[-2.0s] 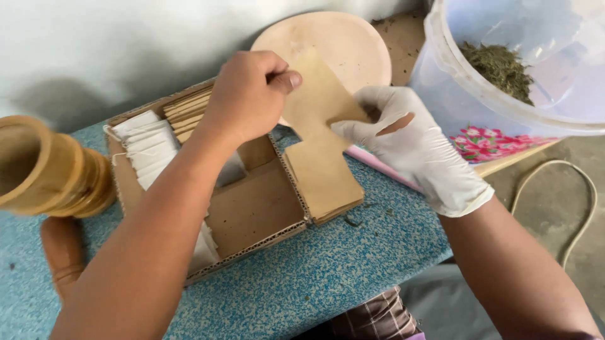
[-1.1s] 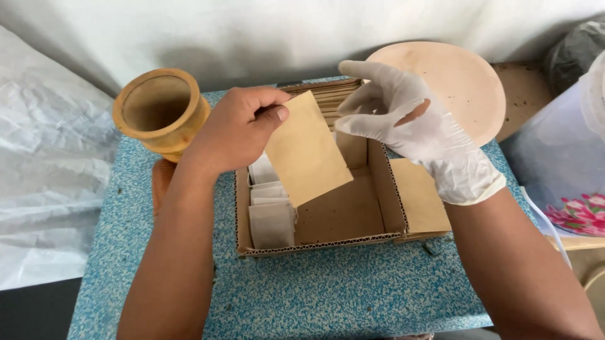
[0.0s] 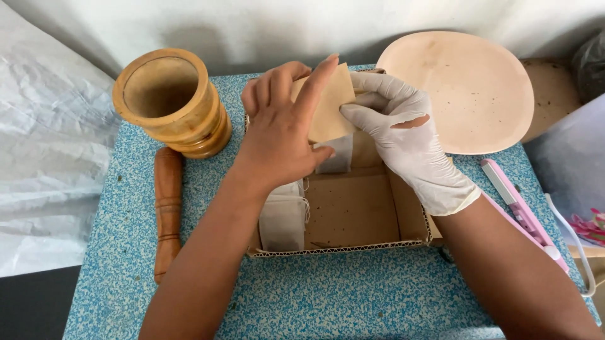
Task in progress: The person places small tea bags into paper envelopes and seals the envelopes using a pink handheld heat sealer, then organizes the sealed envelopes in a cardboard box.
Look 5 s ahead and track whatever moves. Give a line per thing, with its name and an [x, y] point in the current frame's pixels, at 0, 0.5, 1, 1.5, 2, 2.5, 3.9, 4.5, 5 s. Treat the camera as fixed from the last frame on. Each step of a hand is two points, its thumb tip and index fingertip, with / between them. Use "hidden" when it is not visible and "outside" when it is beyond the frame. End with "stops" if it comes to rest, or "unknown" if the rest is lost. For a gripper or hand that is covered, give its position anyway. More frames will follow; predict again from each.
brown paper envelope: [326, 104] [328, 110] [323, 113] [325, 109] [324, 111] [324, 109] [327, 113] [324, 113] [314, 113]
left hand: [332, 150]/[331, 64] [333, 142]/[347, 100] [325, 148]/[338, 96] [316, 142]/[321, 82] [322, 151]/[318, 86] [322, 146]/[310, 86] [334, 165]/[317, 77] [330, 163]/[318, 86] [330, 150]/[309, 90]
right hand: [346, 110]/[338, 77] [341, 114]/[336, 81] [339, 120]/[362, 57] [349, 112]/[360, 67] [344, 117]/[359, 58] [346, 114]/[357, 60] [337, 121]/[353, 63] [332, 128]/[353, 59] [336, 115]/[368, 48]

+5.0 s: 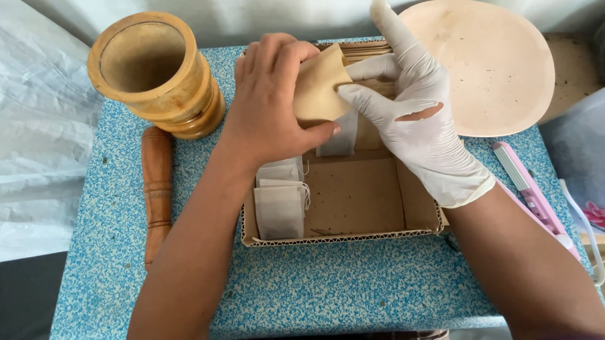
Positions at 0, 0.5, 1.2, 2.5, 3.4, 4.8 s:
brown paper envelope: [318, 88] [319, 92] [318, 94] [321, 98] [326, 103] [324, 104]
white tea bag: [339, 137] [339, 137] [339, 137] [348, 134] [386, 51] [359, 73]
left hand: [334, 130]/[313, 60] [341, 141]/[313, 60] [337, 133]/[312, 60] [337, 143]/[320, 67] [338, 149]/[320, 72] [340, 151]/[318, 66]
right hand: [343, 90]/[382, 10] [340, 102]/[355, 31] [373, 66]/[372, 45] [371, 116]/[371, 115] [404, 55]/[401, 40] [362, 73]/[374, 11]

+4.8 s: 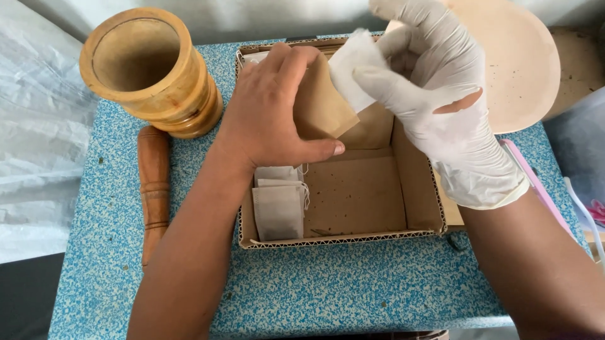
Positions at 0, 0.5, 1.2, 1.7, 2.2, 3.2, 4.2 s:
brown paper envelope: [322, 102] [323, 104] [321, 105] [322, 107] [327, 110] [322, 109] [334, 129]
white tea bag: [357, 70] [336, 81] hidden hidden hidden hidden hidden
left hand: [339, 150]/[316, 62] [347, 156]/[320, 60] [349, 157]/[323, 63] [347, 157]/[324, 65] [345, 158]/[325, 68] [350, 155]/[324, 70] [335, 141]/[326, 90]
right hand: [361, 69]/[373, 5] [365, 83]/[353, 34] [341, 112]/[330, 51] [338, 134]/[329, 44] [365, 77]/[359, 21] [331, 122]/[339, 35] [349, 99]/[329, 58]

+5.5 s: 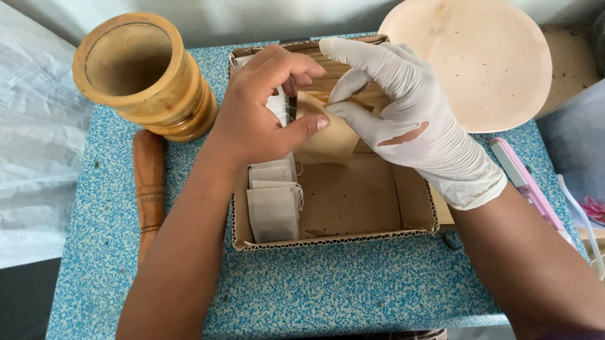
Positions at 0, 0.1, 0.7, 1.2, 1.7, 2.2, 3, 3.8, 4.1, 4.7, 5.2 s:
brown paper envelope: [327, 130] [328, 129] [328, 129] [329, 131] [329, 129] [327, 127] [335, 124] [330, 120] [332, 119] [344, 116] [344, 116]
left hand: [327, 118]/[320, 78] [325, 114]/[313, 90] [322, 121]/[313, 107] [323, 131]/[313, 116] [324, 130]/[318, 110] [321, 124]/[314, 101] [314, 110]/[307, 97] [308, 102]/[307, 94] [306, 97]/[307, 96] [323, 85]/[323, 49] [497, 157]/[504, 93]
right hand: [334, 97]/[327, 48] [333, 99]/[330, 48] [330, 108]/[323, 55] [338, 107]/[317, 85] [343, 109]/[326, 73] [346, 110]/[324, 77] [354, 101]/[341, 60] [351, 100]/[342, 67] [358, 92]/[344, 69] [364, 104]/[346, 76] [487, 136]/[471, 96]

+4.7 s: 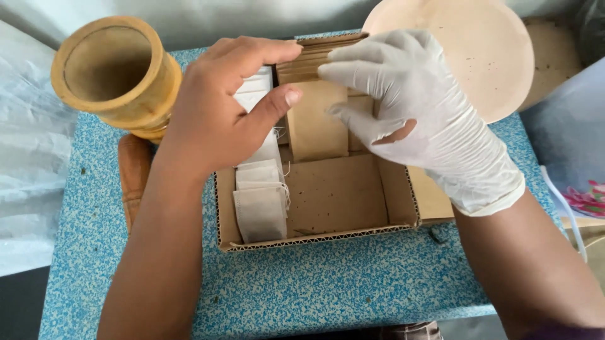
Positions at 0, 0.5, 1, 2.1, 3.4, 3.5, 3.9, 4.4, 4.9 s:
brown paper envelope: [318, 119] [318, 119] [318, 119] [318, 119] [315, 125] [313, 125] stops
pink handheld heat sealer: hidden hidden [556, 176] [546, 106] [338, 58] [327, 68] [320, 83] [318, 91] [314, 99]
left hand: [298, 88]/[297, 54] [468, 154]/[474, 91] [564, 196]/[528, 168] [399, 129]/[410, 30] [283, 111]/[277, 87] [285, 113]/[276, 79] [283, 102]/[263, 74] [286, 108]/[262, 78] [297, 120]/[282, 79]
right hand: [342, 105]/[323, 78] [461, 134]/[444, 95] [494, 176]/[521, 171] [502, 126]/[526, 121] [352, 78]/[354, 27] [341, 87]/[345, 35] [327, 88]/[336, 69] [325, 97]/[332, 67] [328, 83]/[362, 114]

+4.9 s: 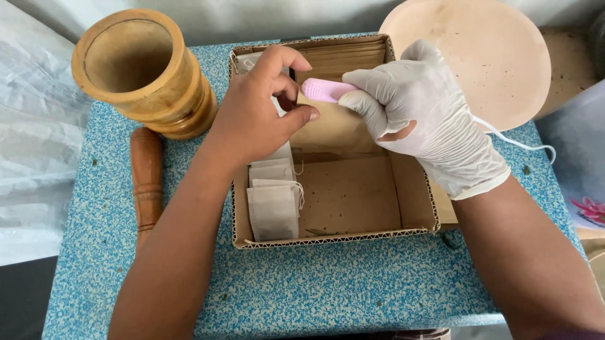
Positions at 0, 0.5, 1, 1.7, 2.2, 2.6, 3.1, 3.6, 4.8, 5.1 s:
brown paper envelope: [327, 123] [329, 124] [332, 127] [330, 126] [334, 123] [337, 123] [337, 128] [339, 131] [330, 127] [332, 126]
pink handheld heat sealer: [340, 93] [340, 95] [338, 100] [335, 98] [339, 95] [342, 98] [338, 106] [345, 109] [350, 98] [349, 97]
left hand: [315, 115]/[303, 73] [321, 111]/[314, 94] [328, 112]/[315, 93] [322, 119]/[313, 94] [328, 115]/[318, 87] [327, 110]/[312, 92] [344, 123]/[314, 97] [354, 121]/[324, 101] [329, 108]/[328, 81] [332, 127]/[328, 72]
right hand: [350, 78]/[383, 111] [345, 86]/[385, 112] [347, 82]/[375, 105] [339, 80]/[382, 106] [344, 76]/[385, 105] [345, 79]/[389, 108] [342, 84]/[376, 125] [349, 80]/[364, 129] [366, 91]/[370, 119] [372, 90]/[373, 116]

